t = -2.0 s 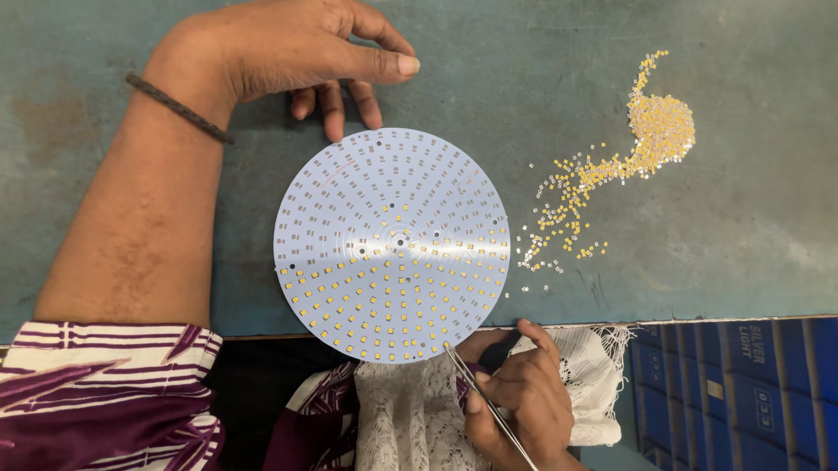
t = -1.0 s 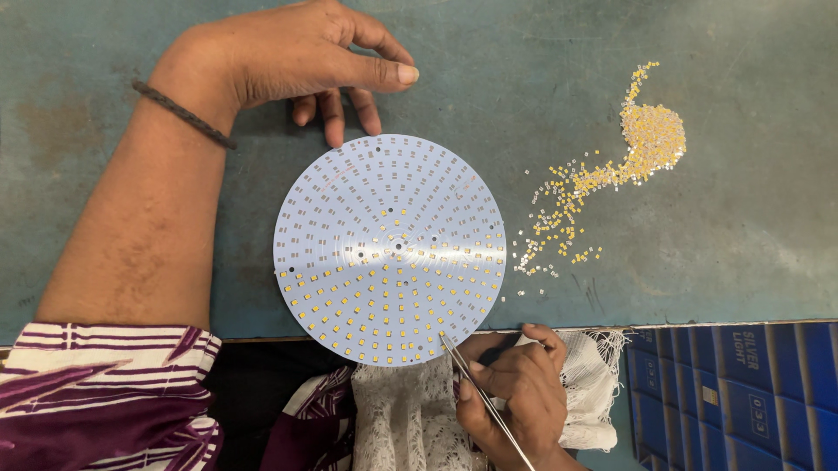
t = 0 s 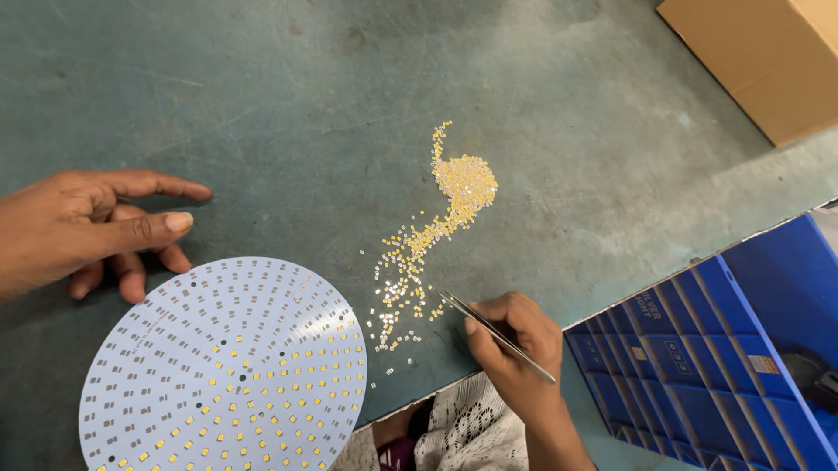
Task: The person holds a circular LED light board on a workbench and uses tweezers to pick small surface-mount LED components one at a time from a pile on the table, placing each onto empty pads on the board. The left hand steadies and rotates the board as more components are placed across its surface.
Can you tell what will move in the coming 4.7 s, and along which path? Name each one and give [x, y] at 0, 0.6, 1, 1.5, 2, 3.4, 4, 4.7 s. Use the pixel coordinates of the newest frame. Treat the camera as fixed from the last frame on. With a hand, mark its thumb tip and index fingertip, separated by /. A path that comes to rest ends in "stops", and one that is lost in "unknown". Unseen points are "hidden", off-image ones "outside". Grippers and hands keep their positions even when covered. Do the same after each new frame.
metal tweezers: [499, 338] [492, 336] [447, 436] [422, 457] [525, 347] [431, 469] [527, 359] [517, 365]
left hand: [196, 215]/[191, 198] [206, 224]/[198, 207] [217, 211]/[228, 191] [228, 207]/[235, 190] [213, 221]/[214, 203] [230, 200]/[234, 183] [217, 215]/[220, 196] [204, 221]/[197, 205]
right hand: [471, 319]/[481, 315] [464, 319]/[475, 317] [416, 423]/[430, 416] [394, 445]/[406, 431] [495, 323]/[503, 322] [409, 462]/[418, 449] [499, 332]/[509, 332] [486, 344]/[500, 346]

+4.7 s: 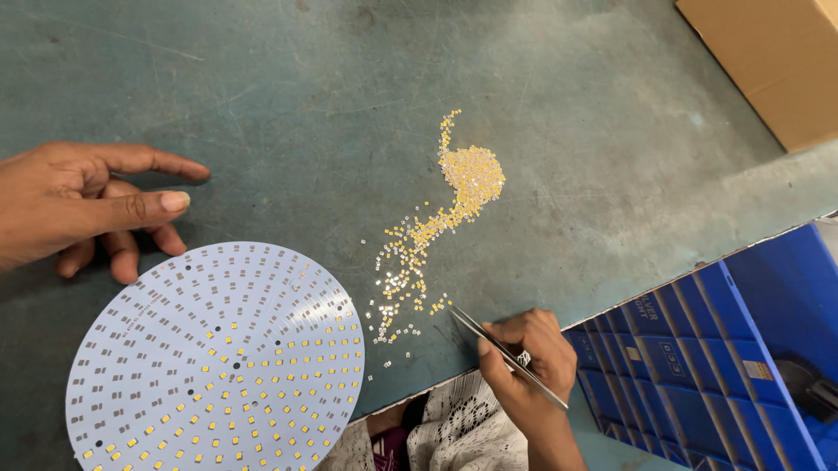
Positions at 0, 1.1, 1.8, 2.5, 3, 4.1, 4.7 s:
metal tweezers: [509, 357] [427, 435] [471, 351] [465, 349] [427, 408] [470, 340] [452, 394]
left hand: [194, 197]/[187, 180] [224, 177]/[225, 163] [200, 198]/[201, 178] [207, 197]/[206, 177] [223, 186]/[223, 169] [211, 196]/[212, 174] [224, 187]/[225, 167]
right hand: [479, 336]/[494, 338] [390, 417]/[408, 412] [440, 334]/[459, 334] [434, 339]/[447, 328] [390, 402]/[401, 390] [438, 332]/[451, 320] [416, 389]/[429, 379]

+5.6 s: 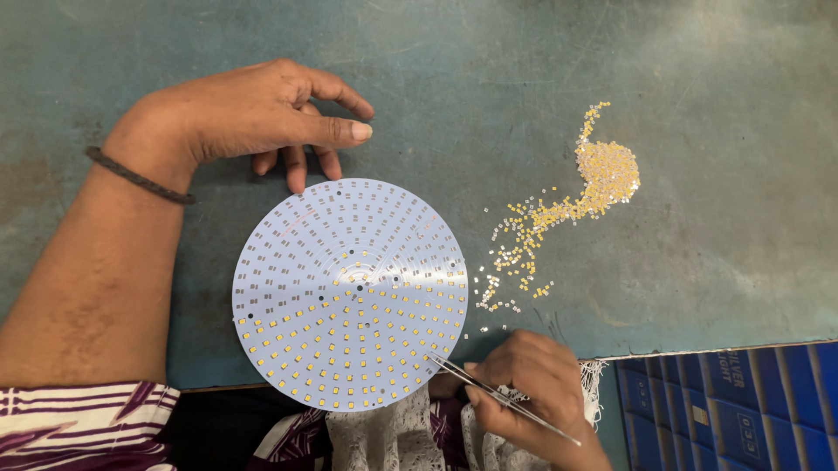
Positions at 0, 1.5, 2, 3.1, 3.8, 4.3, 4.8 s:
metal tweezers: [505, 400] [563, 363] [571, 367] [565, 371] [514, 416] [570, 366] [568, 368]
right hand: [464, 388]/[480, 375] [528, 332]/[550, 338] [538, 338]/[557, 341] [528, 347]/[545, 346] [478, 398]/[497, 392] [538, 337]/[558, 343] [533, 341]/[549, 343]

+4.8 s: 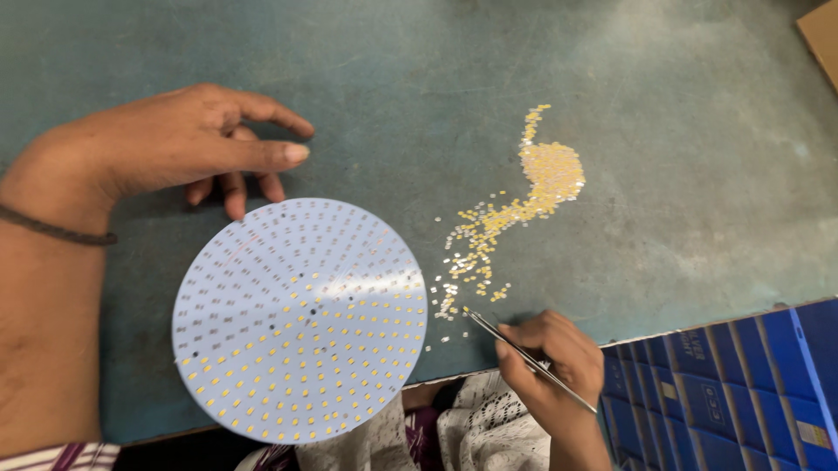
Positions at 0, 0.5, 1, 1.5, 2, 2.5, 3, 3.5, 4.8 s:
round white LED board: [300, 321] [300, 321] [300, 321] [300, 321] [300, 321] [300, 321] [300, 321] [313, 304] [299, 259]
metal tweezers: [533, 364] [454, 433] [551, 397] [509, 387] [479, 379] [456, 373] [655, 282] [664, 176] [608, 242]
left hand: [306, 154]/[304, 137] [317, 151]/[314, 135] [331, 145]/[337, 121] [438, 435]/[442, 416] [392, 393]/[384, 398] [403, 395]/[401, 382] [433, 382]/[429, 342] [425, 350]/[431, 298] [286, 41]/[302, 89]
right hand: [498, 340]/[514, 341] [436, 416]/[450, 414] [518, 375]/[533, 355] [531, 380]/[520, 369] [476, 380]/[466, 373] [482, 368]/[474, 361] [633, 268]/[632, 256] [673, 169]/[671, 157] [593, 248]/[592, 236]

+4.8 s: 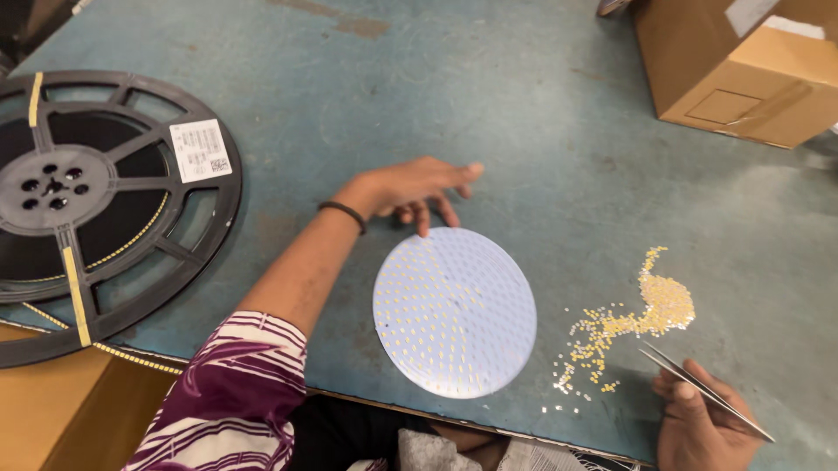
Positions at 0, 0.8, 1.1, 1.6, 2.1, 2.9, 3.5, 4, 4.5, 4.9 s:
round white LED board: [454, 311] [450, 305] [449, 307] [441, 313] [441, 313] [404, 305] [391, 322] [381, 340] stops
metal tweezers: [707, 391] [631, 416] [625, 460] [813, 336] [725, 405] [539, 422] [557, 436] [554, 404] [555, 404] [547, 407]
left hand: [476, 167]/[461, 194] [480, 190]/[466, 204] [472, 199]/[458, 216] [434, 196]/[434, 213] [429, 200]/[429, 217] [435, 174]/[431, 198] [445, 203]/[434, 222] [439, 217]/[435, 226] [448, 222]/[432, 227] [439, 217]/[436, 232]
right hand: [688, 393]/[689, 380] [643, 417]/[610, 394] [631, 463]/[596, 470] [817, 317]/[788, 299] [727, 408]/[703, 357] [551, 435]/[526, 414] [534, 420]/[546, 418] [536, 386]/[551, 383] [537, 385]/[551, 378] [530, 386]/[541, 387]

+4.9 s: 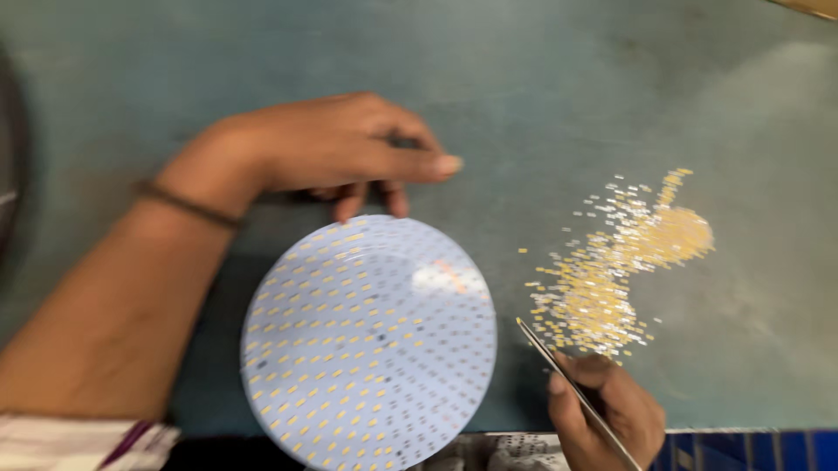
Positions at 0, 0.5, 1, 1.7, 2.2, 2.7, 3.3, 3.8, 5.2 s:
metal tweezers: [580, 396] [473, 417] [568, 410] [592, 394] [583, 399] [585, 404] [533, 424] [517, 405] [520, 394]
left hand: [443, 172]/[428, 180] [452, 184]/[429, 193] [458, 184]/[438, 188] [465, 186]/[443, 181] [465, 188]/[445, 183] [468, 187]/[444, 181] [458, 189]/[437, 189] [463, 191]/[437, 190] [465, 184]/[446, 185]
right hand: [557, 370]/[571, 371] [443, 403]/[460, 394] [537, 381]/[549, 371] [570, 369]/[582, 362] [559, 381]/[580, 377] [558, 387]/[576, 377] [501, 414]/[516, 398] [492, 407]/[497, 385] [496, 371]/[509, 365]

